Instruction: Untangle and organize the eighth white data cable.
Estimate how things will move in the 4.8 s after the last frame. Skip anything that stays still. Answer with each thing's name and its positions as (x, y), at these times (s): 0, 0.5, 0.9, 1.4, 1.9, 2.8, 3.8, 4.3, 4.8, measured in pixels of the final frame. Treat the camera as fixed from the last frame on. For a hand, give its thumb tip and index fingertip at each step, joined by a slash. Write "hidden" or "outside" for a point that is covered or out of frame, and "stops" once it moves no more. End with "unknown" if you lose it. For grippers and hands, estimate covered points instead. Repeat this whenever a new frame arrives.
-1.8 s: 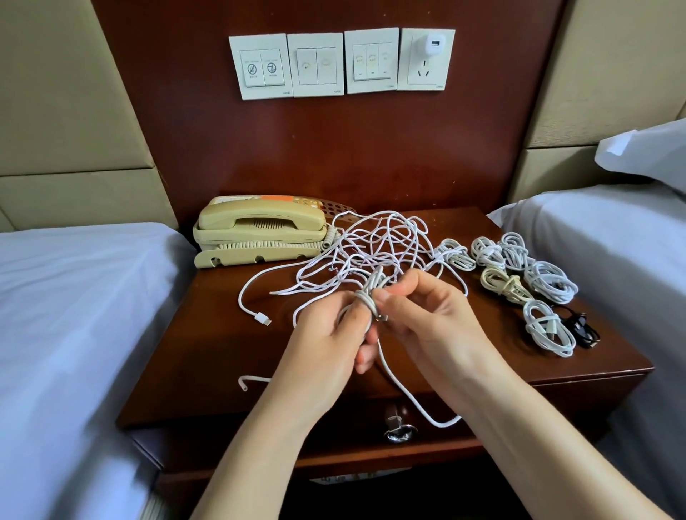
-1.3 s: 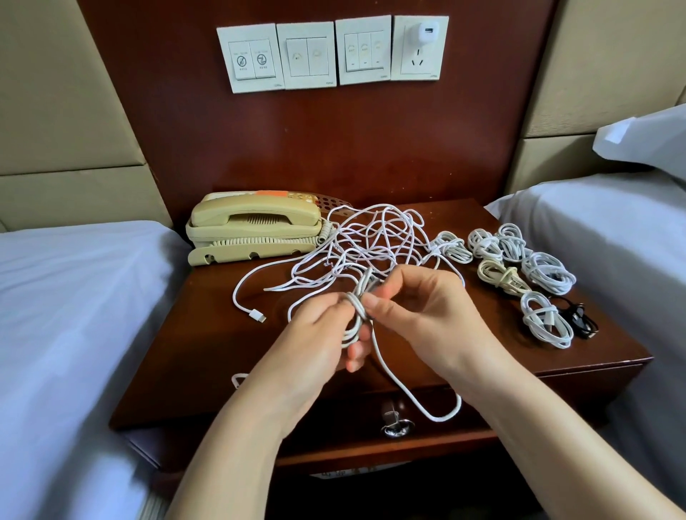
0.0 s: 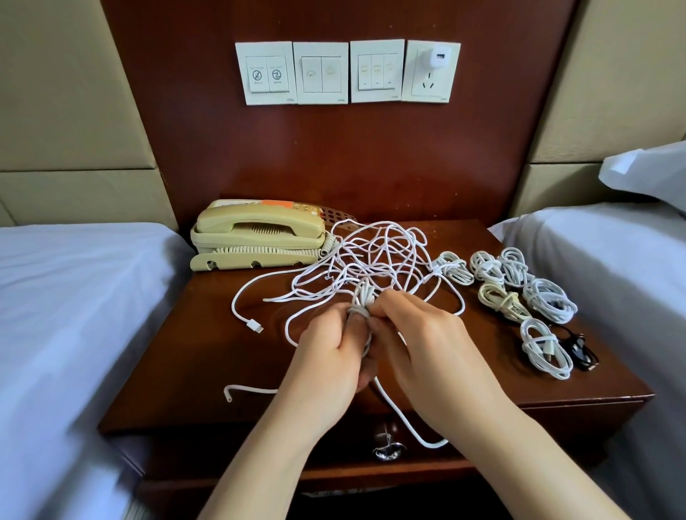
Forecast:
white data cable: (362, 310) (353, 302) (349, 302) (348, 313) (348, 321) (354, 316) (352, 319) (356, 315) (340, 316)
left hand: (359, 307)/(375, 335) (356, 300)/(371, 320) (349, 305)/(360, 332) (340, 319)/(375, 318) (332, 326)/(362, 338) (347, 318)/(353, 345) (343, 320)/(350, 338) (344, 314)/(358, 337) (323, 282)/(366, 320)
right hand: (370, 313)/(374, 328) (369, 313)/(354, 309) (366, 338)/(363, 332) (356, 316)/(368, 334) (360, 307)/(366, 334) (366, 305)/(357, 323) (366, 299)/(370, 333) (369, 300)/(361, 317) (354, 312)/(348, 316)

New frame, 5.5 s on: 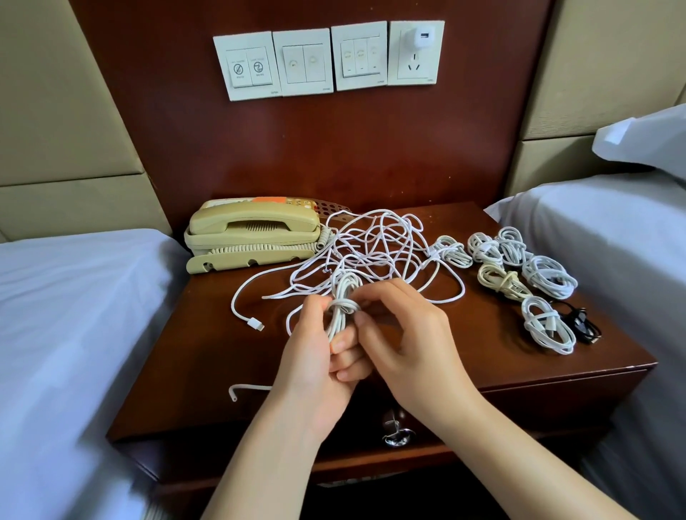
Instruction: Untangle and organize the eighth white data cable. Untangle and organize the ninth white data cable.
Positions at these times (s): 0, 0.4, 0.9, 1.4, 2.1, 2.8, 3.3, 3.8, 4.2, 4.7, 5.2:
white data cable: (342, 306) (351, 307) (368, 301) (438, 274) (472, 268) (473, 279) stops
white data cable: (293, 265) (293, 265) (293, 265) (293, 265) (293, 265) (293, 265) (293, 265) (293, 265) (255, 264) (250, 268) (269, 213)
left hand: (335, 299)/(348, 315) (342, 296)/(362, 318) (351, 281)/(371, 288) (428, 273)/(451, 267) (462, 305)/(444, 276) (401, 298)/(401, 275) (289, 307)/(269, 277) (220, 310)/(186, 300) (220, 299)/(208, 309) (197, 266)/(215, 281) (261, 260)/(279, 278)
right hand: (356, 309)/(345, 301) (368, 312)/(358, 302) (368, 306)/(368, 298) (439, 280)/(441, 252) (483, 270)/(484, 264) (475, 273)/(469, 269) (352, 323)/(347, 311) (294, 341)/(298, 301) (307, 321)/(299, 298) (311, 320)/(300, 298) (332, 275)/(330, 231)

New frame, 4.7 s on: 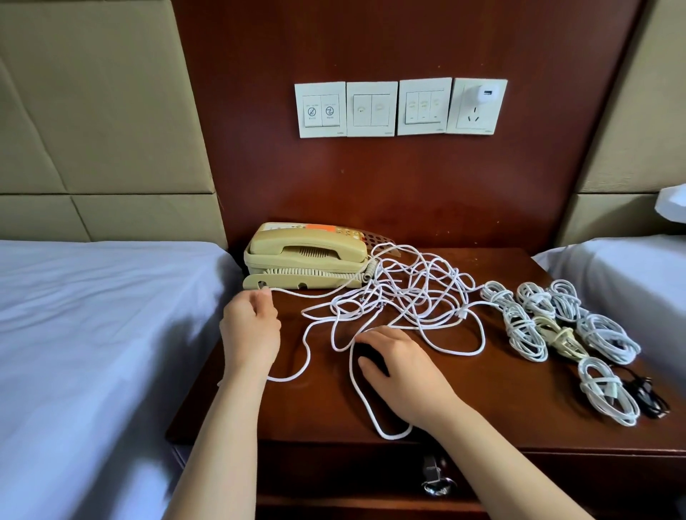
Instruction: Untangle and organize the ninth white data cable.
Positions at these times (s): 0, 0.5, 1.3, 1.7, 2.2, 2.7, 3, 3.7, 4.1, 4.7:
white data cable: (318, 296) (352, 254) (394, 293) (395, 309) (374, 366) (386, 340) (392, 338) (395, 340) (395, 342) (403, 331)
left hand: (259, 286)/(273, 301) (326, 289)/(343, 309) (371, 315)/(358, 356) (378, 315)/(358, 359) (355, 293)/(362, 325) (381, 324)/(389, 352) (398, 331)/(402, 353) (395, 333)/(404, 353) (389, 346)/(402, 359) (407, 316)/(407, 359)
right hand: (359, 350)/(348, 327) (388, 310)/(389, 268) (436, 285)/(431, 296) (430, 326)/(437, 353) (367, 394)/(399, 426) (391, 323)/(396, 351) (402, 311)/(409, 339) (399, 311)/(410, 340) (397, 313)/(405, 345) (407, 315)/(421, 348)

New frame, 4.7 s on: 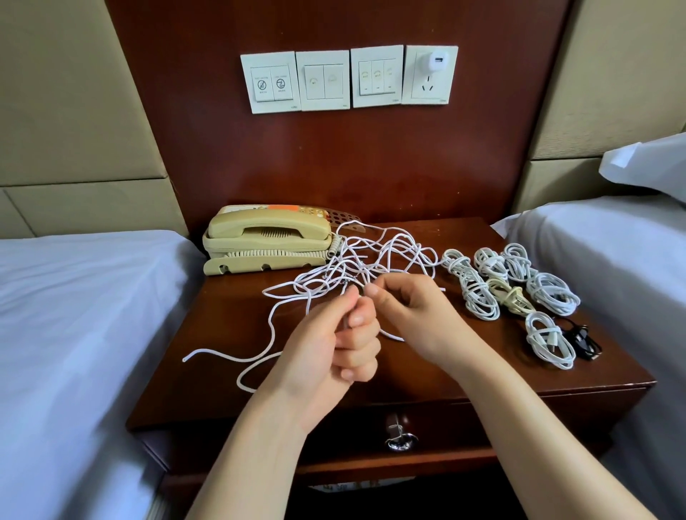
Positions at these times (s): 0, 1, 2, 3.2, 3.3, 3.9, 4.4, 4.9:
white data cable: (359, 300) (341, 326) (296, 334) (316, 322) (318, 324) (335, 343) (332, 329) (316, 333)
left hand: (356, 284)/(355, 324) (341, 289)/(356, 327) (284, 270)/(308, 298) (326, 278)/(327, 347) (322, 276)/(331, 349) (346, 285)/(360, 369) (338, 288)/(353, 337) (307, 278)/(331, 304)
right hand: (362, 285)/(376, 316) (337, 291)/(346, 317) (297, 366)/(294, 391) (322, 272)/(334, 310) (324, 274)/(339, 311) (345, 271)/(364, 309) (346, 289)/(356, 324) (321, 367)/(327, 382)

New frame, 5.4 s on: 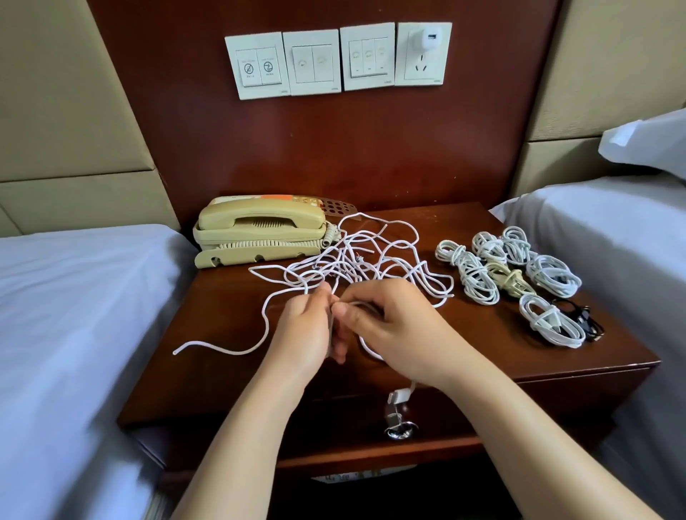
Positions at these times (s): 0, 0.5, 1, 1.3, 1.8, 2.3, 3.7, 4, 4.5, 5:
white data cable: (333, 319) (353, 324) (310, 304) (302, 303) (311, 328) (339, 321) (321, 319) (321, 312) (312, 307) (301, 309)
left hand: (324, 277)/(346, 323) (367, 286)/(364, 343) (316, 268)/(317, 306) (300, 264)/(307, 293) (289, 267)/(317, 295) (328, 275)/(339, 328) (332, 294)/(328, 346) (344, 288)/(314, 340) (310, 285)/(303, 323) (312, 284)/(305, 328)
right hand: (335, 304)/(336, 336) (346, 281)/(368, 311) (335, 305)/(346, 349) (332, 329)/(347, 370) (319, 366)/(347, 380) (344, 314)/(351, 334) (333, 273)/(339, 292) (331, 279)/(347, 314) (347, 321)/(351, 343) (328, 305)/(317, 291)

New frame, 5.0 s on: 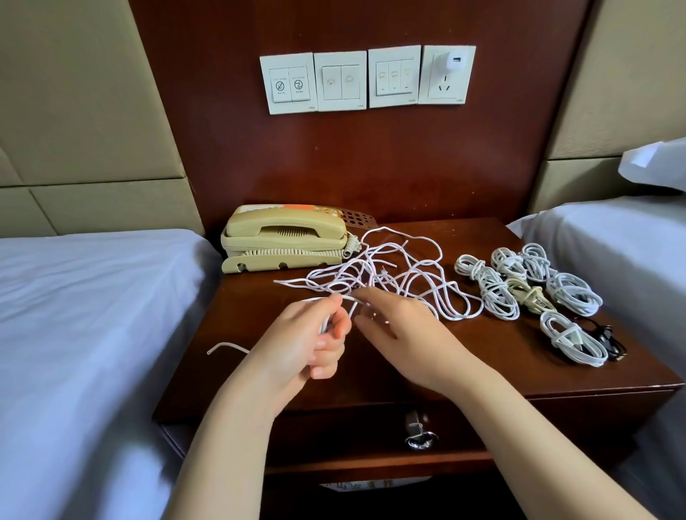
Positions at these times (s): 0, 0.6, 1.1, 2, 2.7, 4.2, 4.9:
white data cable: (330, 317) (302, 341) (305, 332) (354, 339) (347, 326) (341, 321) (386, 354)
left hand: (341, 294)/(337, 336) (335, 296)/(318, 356) (326, 281)/(322, 345) (326, 275)/(340, 319) (320, 278)/(326, 329) (305, 283)/(320, 331) (366, 304)/(365, 354)
right hand: (354, 315)/(343, 301) (317, 307)/(322, 331) (315, 286)/(327, 331) (344, 295)/(345, 339) (372, 291)/(378, 337) (331, 348)/(335, 363) (372, 308)/(401, 338)

